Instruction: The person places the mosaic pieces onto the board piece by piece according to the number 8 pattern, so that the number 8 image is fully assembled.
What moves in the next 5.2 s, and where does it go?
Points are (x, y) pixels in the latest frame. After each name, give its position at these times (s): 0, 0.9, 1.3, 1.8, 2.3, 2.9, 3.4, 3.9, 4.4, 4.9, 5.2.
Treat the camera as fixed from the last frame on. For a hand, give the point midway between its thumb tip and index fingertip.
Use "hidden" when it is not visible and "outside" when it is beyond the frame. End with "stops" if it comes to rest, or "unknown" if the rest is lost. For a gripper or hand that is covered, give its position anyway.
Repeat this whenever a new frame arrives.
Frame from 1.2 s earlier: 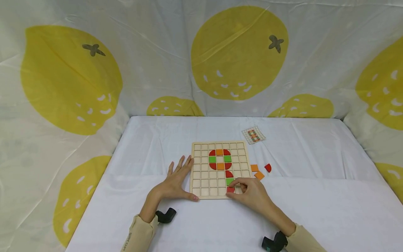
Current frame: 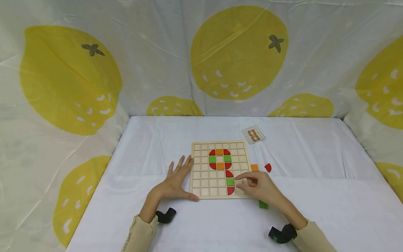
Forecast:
orange square tile: (259, 175) (259, 174) (258, 174) (257, 175) (237, 173) (223, 174) stops
right hand: (230, 185) (256, 176) (255, 177) (254, 178) (233, 175) (219, 175) stops

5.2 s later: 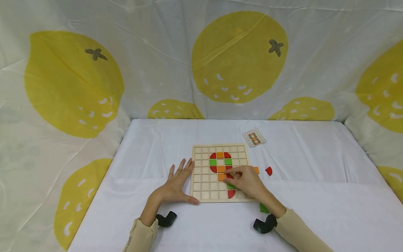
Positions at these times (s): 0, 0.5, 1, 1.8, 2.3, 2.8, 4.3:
orange square tile: (256, 170) (256, 170) (255, 170) (251, 172) (228, 192) (226, 193) (223, 194)
right hand: (218, 178) (248, 171) (252, 172) (248, 175) (223, 194) (222, 196) (265, 173)

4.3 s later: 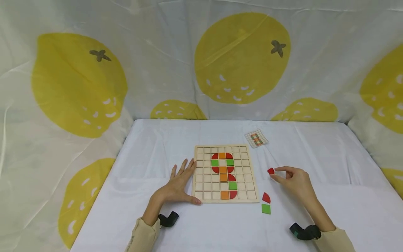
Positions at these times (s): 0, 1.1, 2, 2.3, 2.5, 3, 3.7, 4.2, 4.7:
red quarter-circle tile: (271, 171) (264, 171) (224, 178) (216, 178) stops
right hand: (267, 174) (260, 173) (219, 179) (210, 179) (210, 179) (209, 179) (213, 177) (247, 180) (258, 198)

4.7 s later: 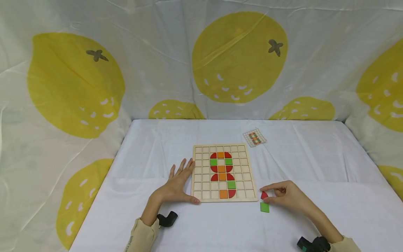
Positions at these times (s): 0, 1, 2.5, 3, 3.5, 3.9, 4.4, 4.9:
red quarter-circle tile: (264, 195) (267, 183) (261, 177) (253, 177) (217, 192) stops
right hand: (257, 196) (258, 185) (257, 179) (248, 180) (213, 195) (207, 196) stops

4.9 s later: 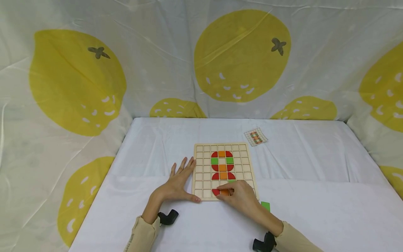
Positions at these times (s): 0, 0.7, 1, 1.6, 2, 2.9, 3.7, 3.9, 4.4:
green square tile: (266, 206) (266, 206) (266, 206) (264, 203) (265, 197) (224, 184) (217, 184) stops
right hand: (211, 194) (226, 194) (250, 197) (262, 206) (262, 200) (221, 187) (214, 186) stops

